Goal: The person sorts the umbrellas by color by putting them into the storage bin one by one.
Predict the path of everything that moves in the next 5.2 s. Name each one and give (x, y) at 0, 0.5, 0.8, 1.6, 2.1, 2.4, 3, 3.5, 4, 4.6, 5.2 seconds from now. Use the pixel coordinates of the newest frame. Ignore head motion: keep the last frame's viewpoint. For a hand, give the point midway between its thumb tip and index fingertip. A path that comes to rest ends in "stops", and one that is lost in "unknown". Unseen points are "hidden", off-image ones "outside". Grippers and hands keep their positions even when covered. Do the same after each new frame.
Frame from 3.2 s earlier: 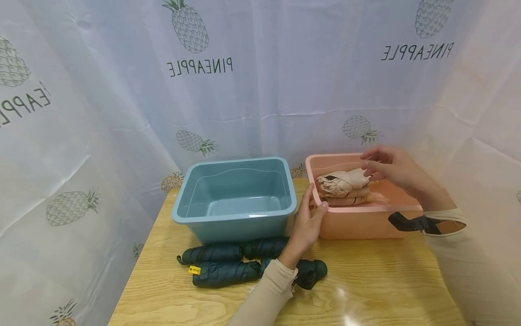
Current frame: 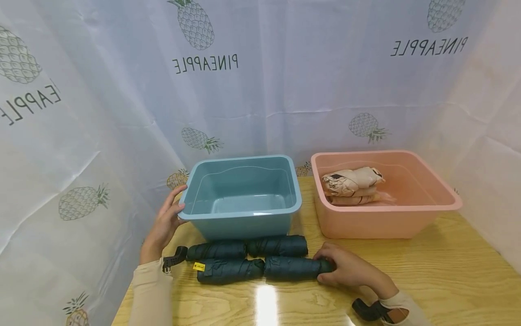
dark green folded umbrella: (297, 268) (297, 267) (295, 265) (297, 260) (295, 256) (294, 247) (290, 240) (288, 227) (277, 204) (259, 172) (250, 176)
right hand: (316, 275) (317, 273) (316, 267) (314, 253) (314, 250) (315, 245) (314, 236) (313, 220) (306, 195) (282, 165) (261, 165)

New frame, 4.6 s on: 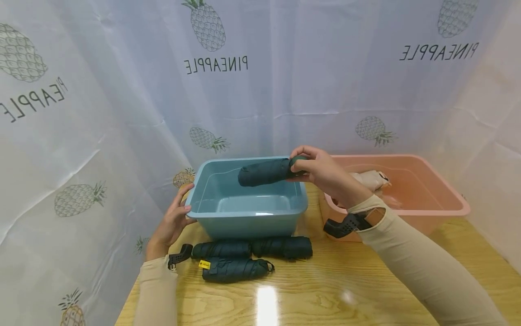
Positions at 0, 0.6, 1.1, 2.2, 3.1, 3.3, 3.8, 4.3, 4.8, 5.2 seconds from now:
dark green folded umbrella: (273, 171) (261, 176) (257, 182) (261, 188) (264, 197) stops
right hand: (291, 166) (269, 166) (259, 172) (265, 175) (265, 168) (261, 164) (280, 194) (309, 215) (301, 238) (297, 244)

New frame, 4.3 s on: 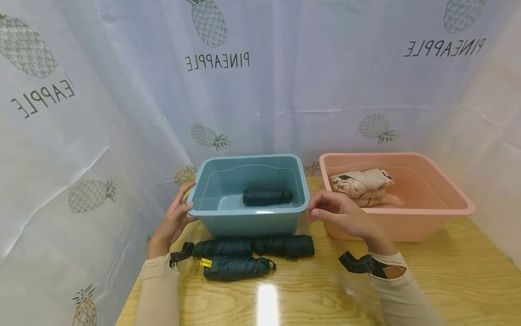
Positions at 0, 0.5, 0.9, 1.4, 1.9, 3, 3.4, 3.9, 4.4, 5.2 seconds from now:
dark green folded umbrella: (284, 246) (284, 246) (283, 245) (284, 245) (283, 244) (290, 243) (291, 235) (287, 227) (283, 212) (264, 166)
right hand: (313, 215) (305, 238) (300, 244) (300, 251) (300, 248) (296, 239) (302, 232) (308, 223) (311, 209) (282, 164)

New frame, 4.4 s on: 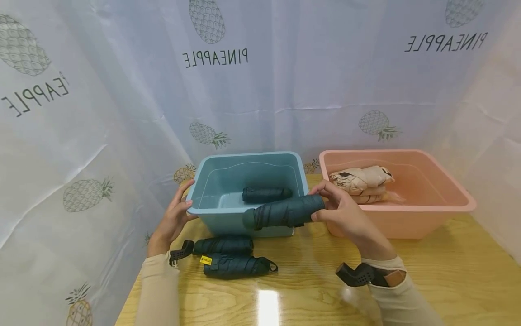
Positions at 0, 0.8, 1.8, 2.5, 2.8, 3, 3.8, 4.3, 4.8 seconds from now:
dark green folded umbrella: (285, 212) (265, 165) (255, 169) (259, 178) (261, 179) (260, 184) stops
right hand: (312, 208) (282, 162) (263, 159) (265, 168) (272, 162) (271, 159) (254, 179) (254, 243) (255, 257)

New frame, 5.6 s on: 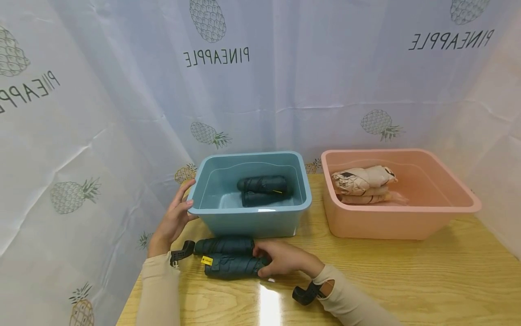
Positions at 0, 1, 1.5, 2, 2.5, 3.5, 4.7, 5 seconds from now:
dark green folded umbrella with yellow tag: (238, 266) (240, 264) (240, 264) (241, 261) (246, 247) (263, 221) (257, 163) (257, 162)
right hand: (256, 270) (256, 262) (254, 257) (254, 253) (261, 242) (283, 218) (272, 154) (266, 151)

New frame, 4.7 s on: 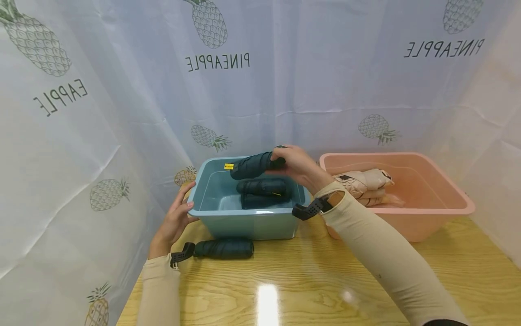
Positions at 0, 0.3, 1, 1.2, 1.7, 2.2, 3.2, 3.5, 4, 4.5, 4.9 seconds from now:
dark green folded umbrella with yellow tag: (257, 165) (257, 165) (258, 172) (260, 174) stops
right hand: (272, 157) (266, 154) (268, 160) (272, 160) (272, 154) (275, 148) (246, 245) (246, 255) (244, 252) (239, 253) (241, 258)

